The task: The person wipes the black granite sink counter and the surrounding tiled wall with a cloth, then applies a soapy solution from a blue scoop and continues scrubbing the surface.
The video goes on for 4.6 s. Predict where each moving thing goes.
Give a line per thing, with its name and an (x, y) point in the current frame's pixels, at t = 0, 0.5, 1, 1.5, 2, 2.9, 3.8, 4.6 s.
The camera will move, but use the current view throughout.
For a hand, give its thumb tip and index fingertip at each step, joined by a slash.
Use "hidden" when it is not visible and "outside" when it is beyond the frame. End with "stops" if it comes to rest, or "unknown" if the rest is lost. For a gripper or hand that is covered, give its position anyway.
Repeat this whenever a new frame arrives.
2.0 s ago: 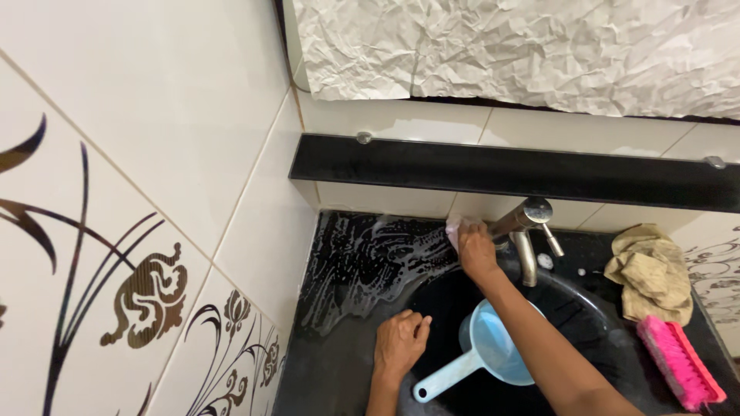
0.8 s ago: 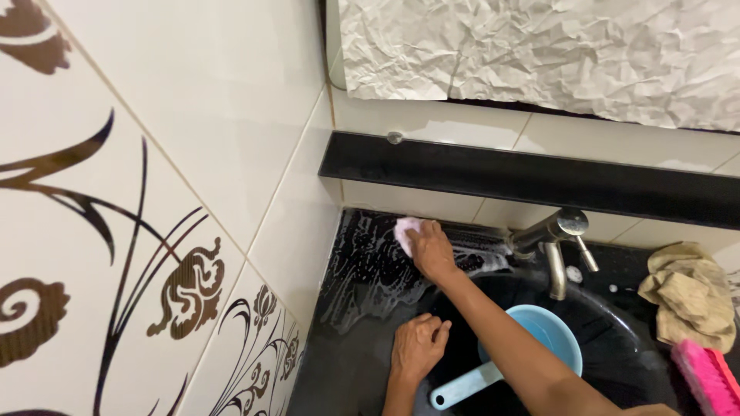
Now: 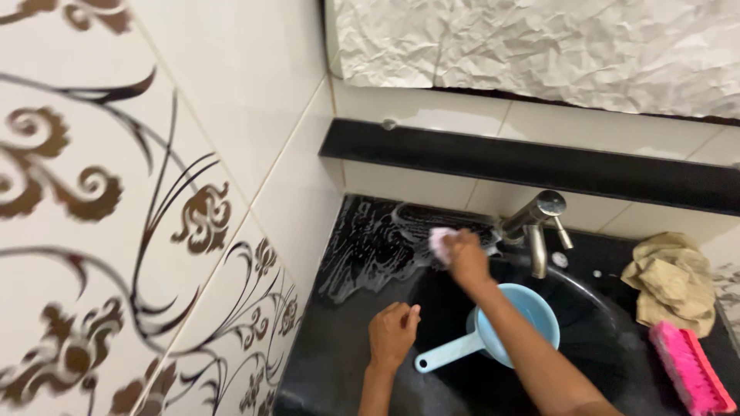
small pink cloth: (442, 243) (381, 275) (356, 286) (321, 289) (334, 254) (313, 318) (299, 344) (310, 347)
left hand: (416, 307)/(412, 320) (380, 349)/(380, 337) (394, 361)/(395, 354) (396, 363)/(397, 357) (398, 365)/(398, 359) (436, 394)/(431, 373) (354, 408)/outside (367, 409)/(308, 415)
right hand: (452, 253)/(447, 243) (398, 287)/(383, 277) (360, 304)/(355, 287) (333, 301)/(319, 295) (339, 266)/(331, 259) (324, 333)/(308, 325) (312, 362)/(298, 355) (316, 344)/(312, 337)

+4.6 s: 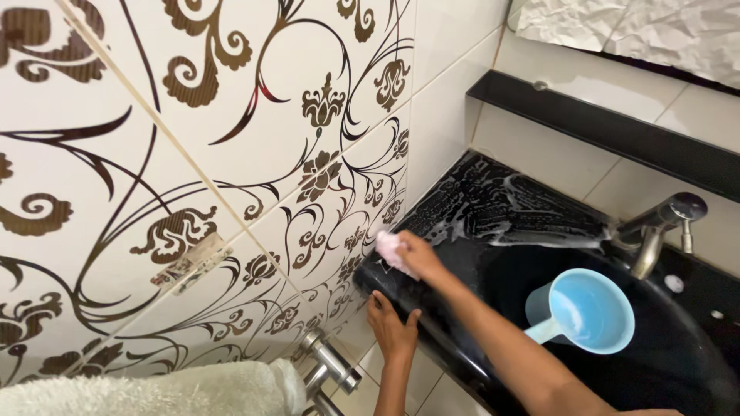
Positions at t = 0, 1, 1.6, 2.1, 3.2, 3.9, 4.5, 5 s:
small pink cloth: (392, 250) (398, 233) (426, 228) (462, 227) (498, 227) (492, 228) (498, 220) (498, 192)
left hand: (418, 311)/(374, 291) (421, 317)/(375, 293) (421, 321)/(376, 295) (434, 338)/(382, 303) (421, 318)/(414, 317) (482, 311)/(479, 316) (563, 375)/(557, 370) (526, 343)/(525, 343)
right hand: (398, 250)/(396, 244) (400, 240)/(399, 228) (430, 237)/(424, 224) (462, 237)/(455, 223) (498, 244)/(491, 223) (497, 252)/(484, 226) (507, 235)/(497, 217) (496, 206)/(490, 187)

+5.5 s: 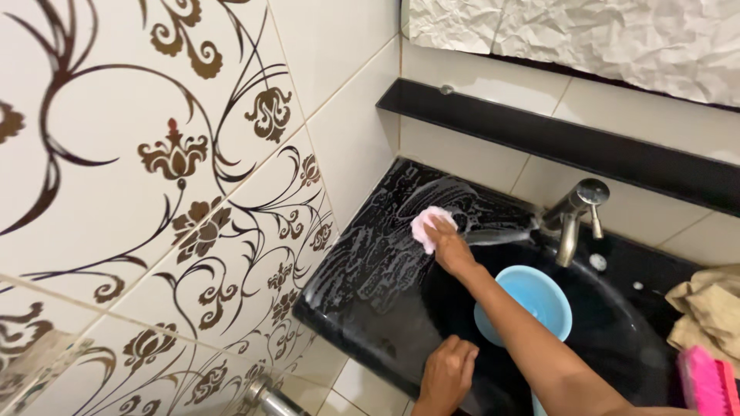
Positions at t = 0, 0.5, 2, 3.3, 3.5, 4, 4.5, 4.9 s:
small pink cloth: (431, 228) (385, 273) (355, 314) (307, 312) (300, 314) (301, 314) (303, 311) (323, 333)
left hand: (472, 353)/(472, 354) (438, 383)/(442, 365) outside/(411, 378) outside outside outside outside (311, 407)/(298, 381)
right hand: (439, 242)/(423, 224) (402, 290)/(379, 271) (368, 332)/(347, 316) (322, 331)/(297, 319) (319, 344)/(311, 328) (319, 342)/(304, 327) (318, 340)/(309, 326) (340, 366)/(334, 352)

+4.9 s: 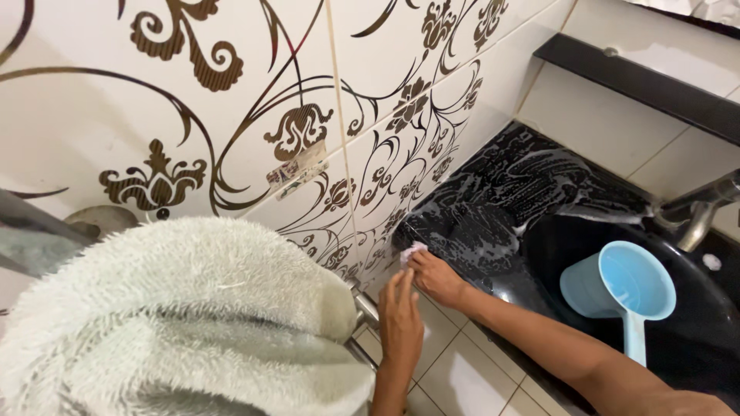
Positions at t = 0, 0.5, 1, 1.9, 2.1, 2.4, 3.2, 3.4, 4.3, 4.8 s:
small pink cloth: (413, 253) (404, 255) (401, 240) (395, 247) (396, 236) (406, 227) (394, 244) (409, 226) (389, 248) (405, 225)
left hand: (415, 294)/(408, 269) (442, 302)/(442, 287) (434, 300)/(427, 276) (405, 293)/(402, 274) (402, 286)/(400, 266) (406, 254)/(403, 234) (402, 252)/(400, 250) (412, 239)/(406, 226) (394, 252)/(395, 253) (408, 239)/(400, 228)
right hand: (421, 284)/(417, 273) (415, 282)/(412, 275) (410, 267)/(409, 258) (408, 277)/(406, 269) (407, 254)/(392, 239) (412, 245)/(400, 222) (477, 253)/(480, 230) unknown

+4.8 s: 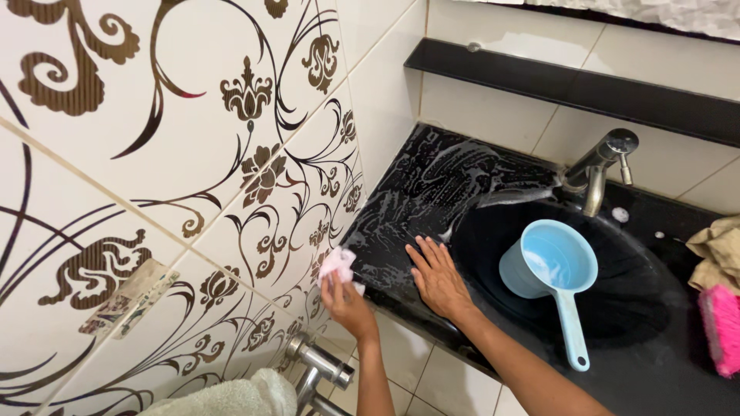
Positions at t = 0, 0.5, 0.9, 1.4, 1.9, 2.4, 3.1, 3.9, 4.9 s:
small pink cloth: (338, 267) (341, 261) (344, 262) (372, 279) (341, 284) (338, 289) (368, 266) (499, 217) (530, 264)
left hand: (344, 281)/(334, 272) (355, 272)/(341, 261) (353, 278)/(345, 260) (384, 304)/(374, 279) (352, 297)/(351, 288) (350, 303)/(343, 293) (371, 278)/(362, 267) (492, 234)/(492, 216) (530, 235)/(540, 225)
right hand: (414, 270)/(410, 245) (414, 270)/(410, 245) (414, 269)/(410, 244) (415, 271)/(409, 245) (416, 270)/(410, 246) (416, 272)/(411, 247) (423, 268)/(417, 253) (556, 255)/(549, 243) (535, 268)/(523, 256)

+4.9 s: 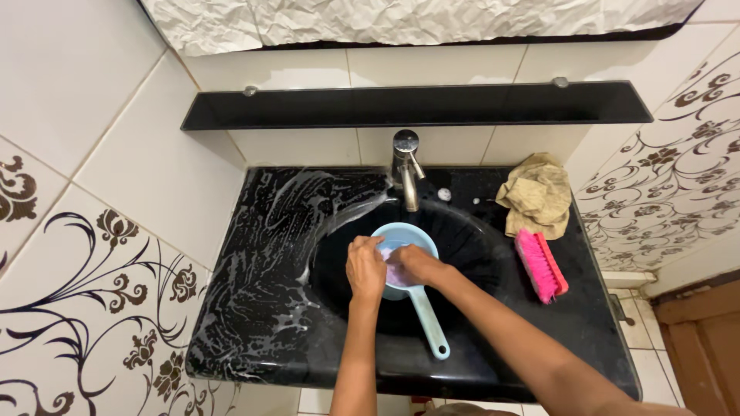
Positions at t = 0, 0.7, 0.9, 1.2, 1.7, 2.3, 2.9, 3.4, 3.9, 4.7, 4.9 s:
small pink cloth: (397, 269) (386, 261) (394, 258) (395, 237) (259, 301) (264, 289) (183, 335) (247, 322) (228, 318) (240, 368) (228, 360)
left hand: (375, 250)/(381, 238) (368, 254)/(372, 241) (365, 250)/(369, 240) (343, 252)/(348, 241) (202, 327)/(201, 308) (276, 302)/(271, 284) (202, 341)/(199, 330) (261, 330)/(248, 304) (238, 335)/(233, 308) (234, 371)/(246, 363) (224, 374)/(207, 365)
right hand: (402, 271)/(388, 264) (396, 267)/(388, 257) (401, 256)/(394, 246) (407, 231)/(399, 222) (281, 295)/(262, 280) (308, 306)/(301, 287) stops

